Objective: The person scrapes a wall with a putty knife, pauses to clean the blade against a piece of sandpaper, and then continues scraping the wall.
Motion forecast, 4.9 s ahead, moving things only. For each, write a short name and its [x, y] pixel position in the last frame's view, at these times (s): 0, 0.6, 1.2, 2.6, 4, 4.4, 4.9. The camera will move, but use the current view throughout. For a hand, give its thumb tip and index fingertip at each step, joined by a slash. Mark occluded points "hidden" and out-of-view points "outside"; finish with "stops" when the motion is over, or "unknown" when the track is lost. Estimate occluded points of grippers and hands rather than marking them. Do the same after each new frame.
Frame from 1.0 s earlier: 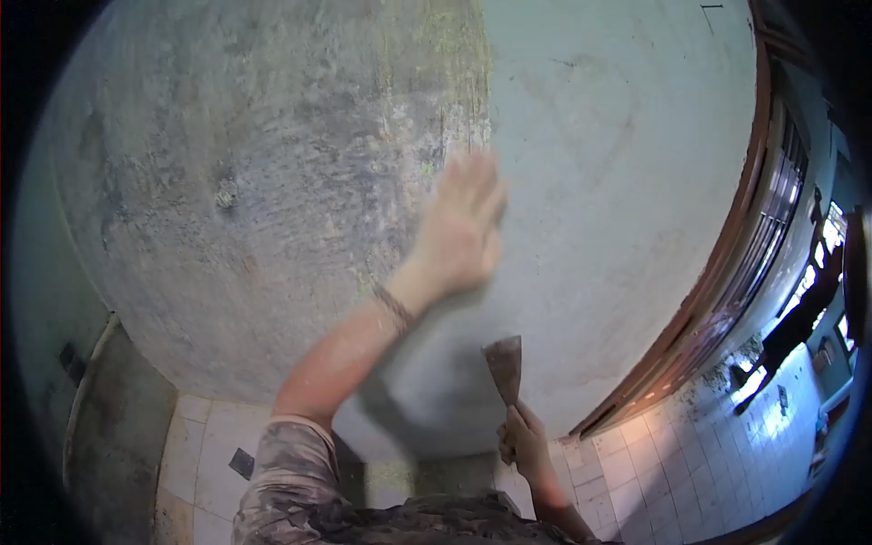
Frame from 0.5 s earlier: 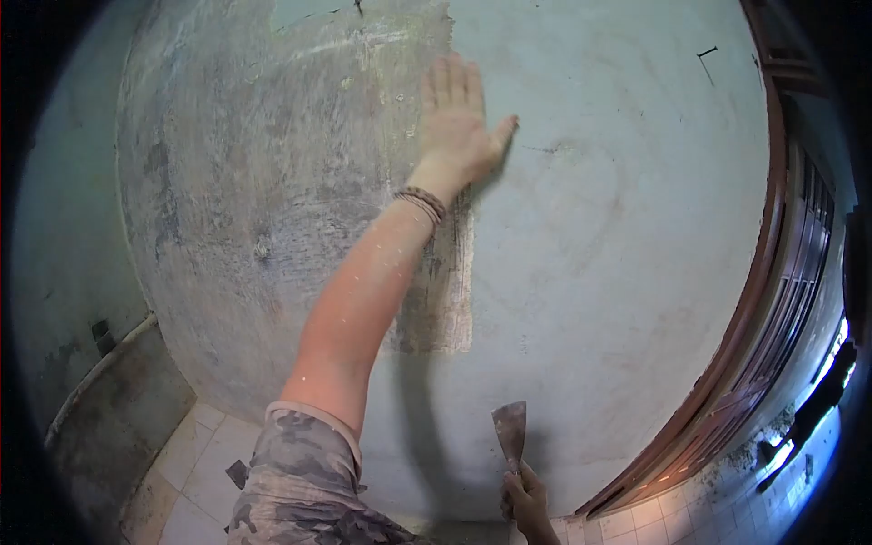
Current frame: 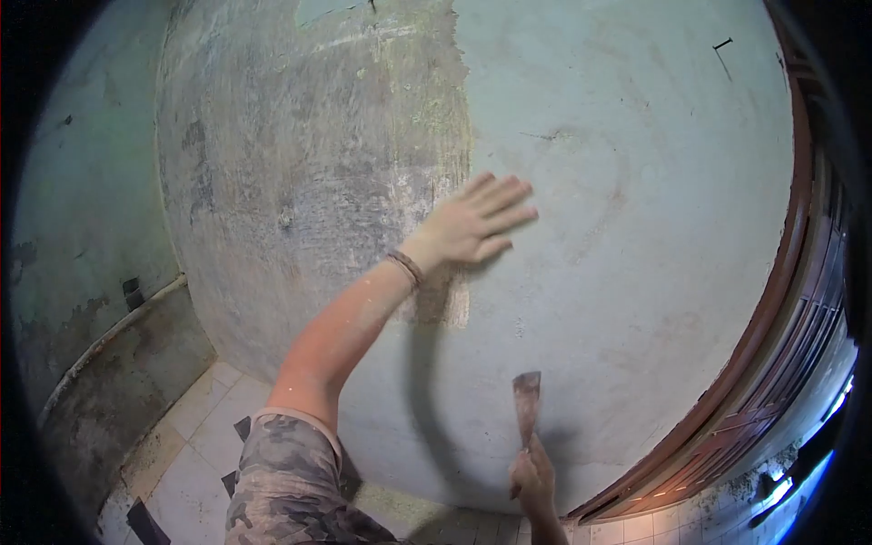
metal putty knife: [527, 411] [530, 180] [469, 107] [444, 65] [478, 30] [477, 37] [447, 12]
left hand: [511, 244]/[536, 207] [458, 157]/[453, 106] [443, 181]/[441, 128] unknown
right hand: [520, 455]/[520, 431] [553, 254]/[559, 204] [480, 151]/[490, 126] [460, 95]/[476, 94] [498, 60]/[512, 63] [490, 60]/[499, 56] [458, 32]/[474, 28]

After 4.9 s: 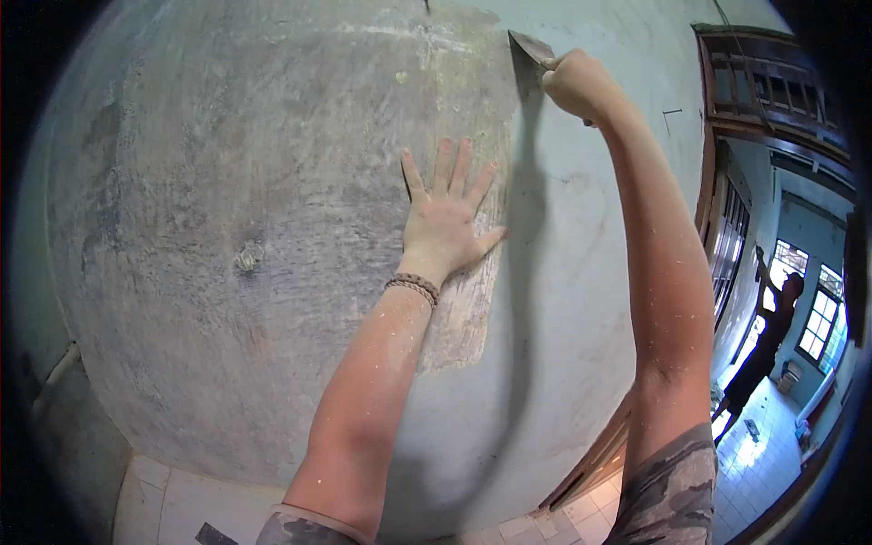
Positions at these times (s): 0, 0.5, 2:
metal putty knife: [538, 53] [525, 47] [528, 27]
right hand: [554, 79]/[547, 75] [548, 70]/[532, 59] [544, 47]/[554, 61]

